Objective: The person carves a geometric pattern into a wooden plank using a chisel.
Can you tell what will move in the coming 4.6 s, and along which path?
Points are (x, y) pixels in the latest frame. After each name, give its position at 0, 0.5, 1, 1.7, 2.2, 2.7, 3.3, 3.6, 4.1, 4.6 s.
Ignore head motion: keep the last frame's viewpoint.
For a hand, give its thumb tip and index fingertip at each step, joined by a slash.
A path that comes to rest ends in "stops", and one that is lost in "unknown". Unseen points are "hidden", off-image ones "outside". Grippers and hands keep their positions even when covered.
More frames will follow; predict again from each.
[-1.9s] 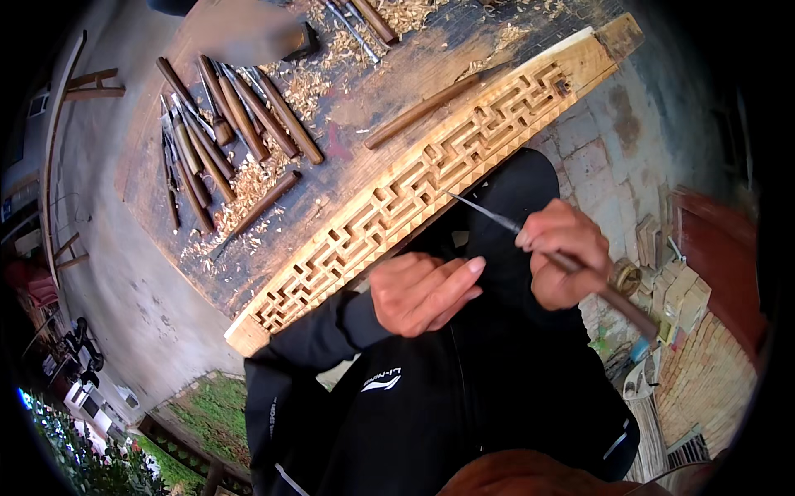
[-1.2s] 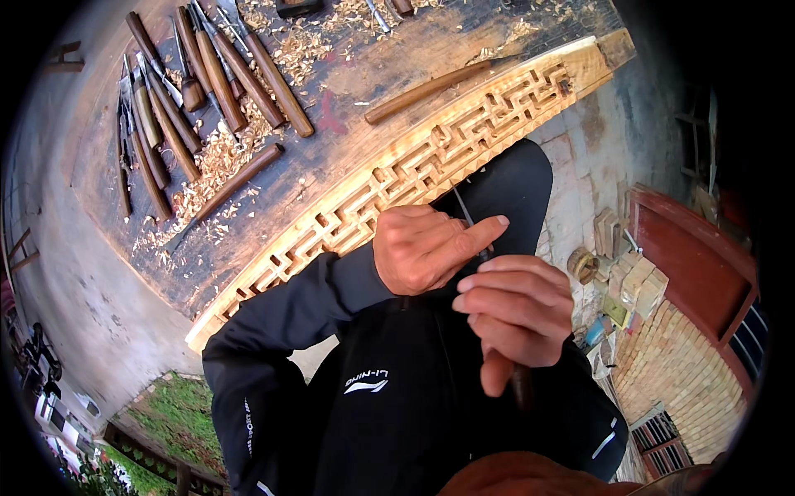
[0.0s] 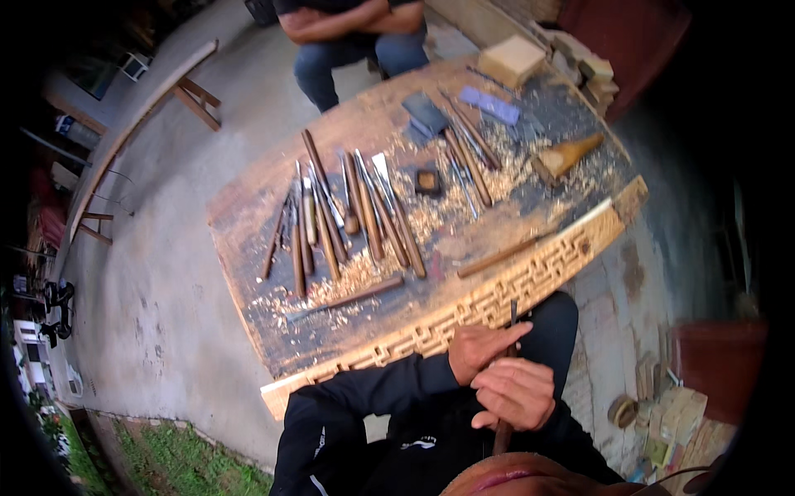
wooden-handled carving chisel: (511, 360) (521, 370) (504, 363) (485, 360) (522, 360) (524, 347) (523, 341) (527, 335) stops
left hand: (508, 353)/(528, 326) (510, 358)/(523, 344) (501, 349)/(508, 341) (508, 337)/(493, 341) (503, 346)/(517, 331) (504, 344)/(518, 319) (504, 342)/(521, 314) (504, 343)/(522, 309) stops
right hand: (465, 423)/(486, 394) (499, 451)/(516, 411) (468, 439)/(499, 408) (428, 417)/(475, 406) (518, 413)/(523, 396) (544, 413)/(532, 382) (544, 400)/(531, 377) (547, 374)/(540, 366) (552, 363)/(541, 358) (560, 354)/(544, 355)

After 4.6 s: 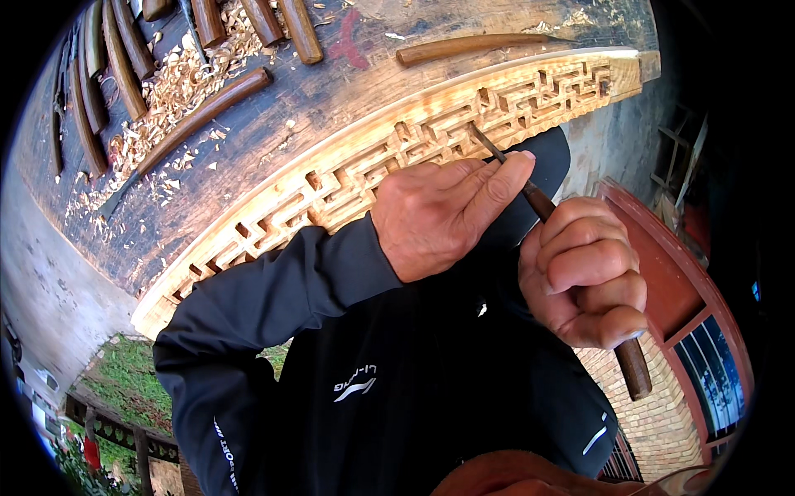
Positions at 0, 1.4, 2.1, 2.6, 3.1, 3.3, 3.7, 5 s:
wooden-handled carving chisel: (549, 215) (546, 220) (547, 226) (534, 225) (539, 208) (543, 200) (553, 241) (575, 200)
left hand: (472, 192)/(528, 150) (472, 197)/(530, 153) (474, 197)/(522, 166) (473, 199)/(518, 167) (473, 194)/(514, 145) (483, 197)/(525, 140) (479, 210)/(524, 168) (513, 233)/(524, 147)
right hand: (634, 347)/(583, 292) (623, 358)/(574, 301) (620, 375)/(574, 305) (567, 382)/(549, 307) (600, 342)/(566, 283) (600, 329)/(574, 276) (610, 369)/(583, 316) (637, 402)/(623, 280)

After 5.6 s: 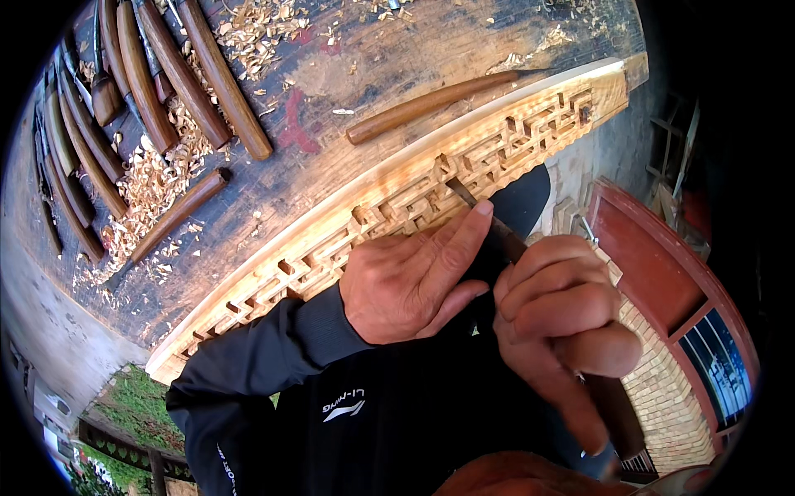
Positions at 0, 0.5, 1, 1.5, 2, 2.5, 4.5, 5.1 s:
wooden-handled carving chisel: (523, 257) (527, 266) (535, 239) (530, 262) (527, 272) (517, 268) (527, 315) (528, 287)
left hand: (476, 278)/(478, 207) (476, 284)/(493, 210) (472, 292)/(490, 195) (475, 293)/(491, 206) (467, 288)/(493, 215) (470, 281)/(483, 210) (461, 275)/(499, 250) (453, 269)/(490, 225)
right hand: (559, 462)/(555, 348) (560, 463)/(551, 362) (593, 452)/(584, 328) (575, 441)/(557, 347) (569, 431)/(547, 350) (561, 416)/(533, 337) (558, 466)/(538, 397) (586, 451)/(552, 372)

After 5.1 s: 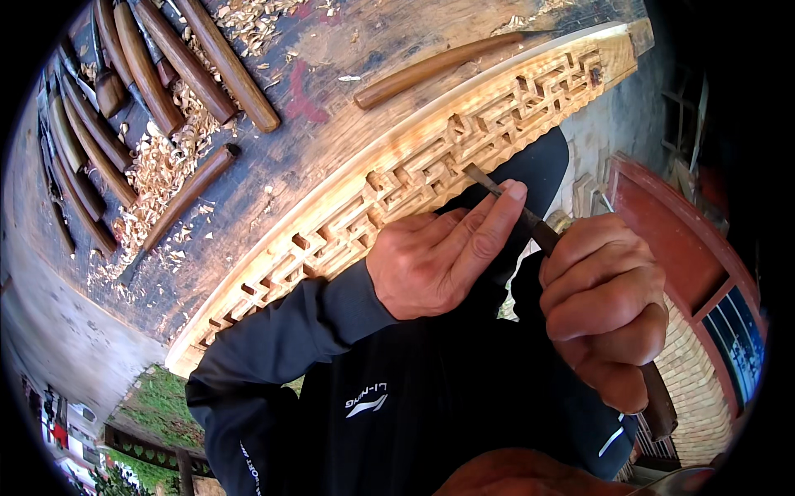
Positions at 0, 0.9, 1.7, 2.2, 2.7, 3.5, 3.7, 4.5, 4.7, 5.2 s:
wooden-handled carving chisel: (555, 247) (551, 233) (561, 223) (556, 241) (535, 241) (514, 272) (572, 262) (542, 258) (542, 252) (531, 246)
left hand: (475, 239)/(509, 187) (488, 245)/(508, 177) (488, 258)/(515, 169) (488, 244)/(510, 183) (476, 235)/(500, 187) (478, 241)/(504, 193) (481, 264)/(515, 207) (493, 259)/(513, 197) (496, 257)/(513, 193) (500, 257)/(511, 185)
right hand: (627, 426)/(587, 338) (640, 391)/(593, 320) (649, 384)/(597, 305) (647, 388)/(594, 325) (624, 411)/(570, 333) (542, 411)/(517, 335) (624, 419)/(611, 347) (634, 398)/(572, 343) (642, 393)/(576, 338) (629, 398)/(573, 336)

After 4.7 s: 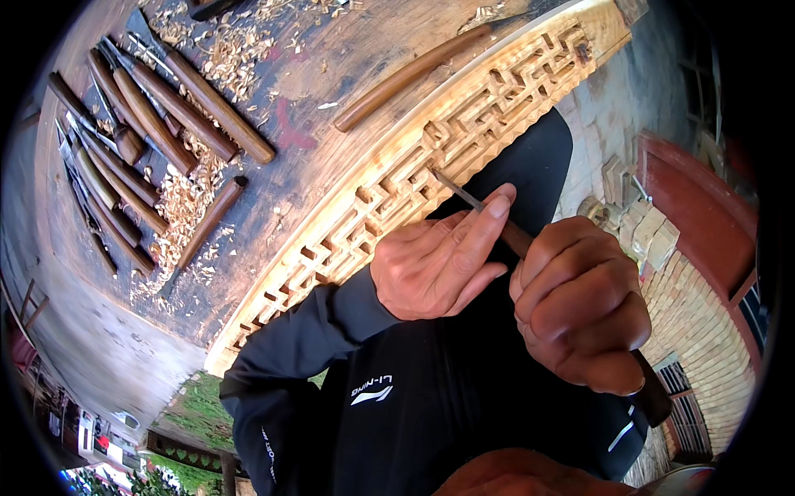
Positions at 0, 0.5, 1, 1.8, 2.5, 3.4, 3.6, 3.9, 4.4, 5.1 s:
wooden-handled carving chisel: (527, 249) (508, 245) (504, 248) (493, 246) (525, 257) (500, 251) (504, 244) (564, 282) (534, 250) (497, 258)
left hand: (495, 255)/(497, 191) (498, 254)/(490, 184) (494, 253)/(485, 194) (477, 228)/(483, 192) (478, 251)/(500, 206) (467, 236)/(485, 204) (469, 224)/(488, 194) (496, 251)/(532, 214) (500, 248)/(506, 187) (475, 244)/(488, 206)
right hand: (629, 403)/(562, 338) (594, 411)/(548, 337) (574, 432)/(532, 339) (521, 440)/(514, 346) (612, 421)/(565, 346) (556, 427)/(520, 341) (554, 413)/(522, 328) (638, 452)/(612, 373) (626, 441)/(580, 343) (517, 463)/(496, 359)

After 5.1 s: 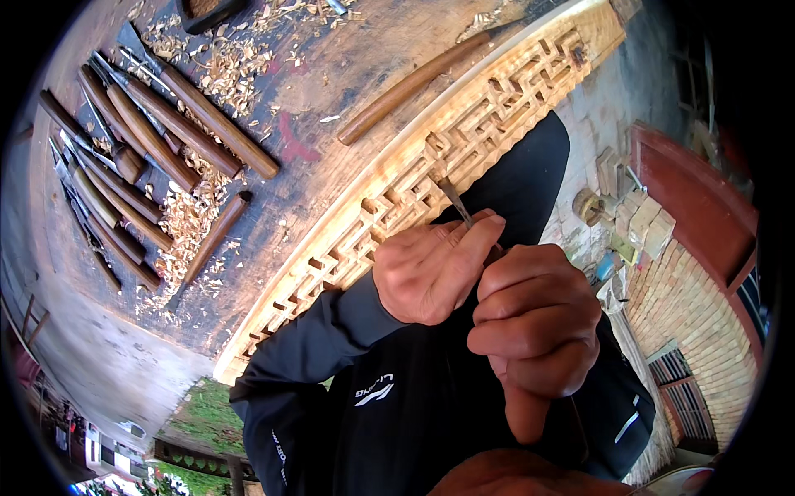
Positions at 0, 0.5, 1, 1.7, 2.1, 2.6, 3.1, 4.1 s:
wooden-handled carving chisel: (501, 264) (529, 275) (542, 266) (534, 252) (518, 256) (502, 263) (536, 258) (518, 255)
left hand: (478, 248)/(490, 213) (482, 249)/(509, 211) (497, 256)/(517, 207) (490, 243)/(502, 196) (475, 236)/(492, 198) (473, 247)/(484, 201) (494, 249)/(510, 199) (482, 239)/(499, 198)
right hand: (525, 454)/(503, 360) (565, 436)/(558, 363) (616, 413)/(598, 367) (649, 382)/(563, 334) (624, 405)/(542, 351) (557, 440)/(503, 350) (642, 402)/(574, 348) (605, 385)/(541, 319)

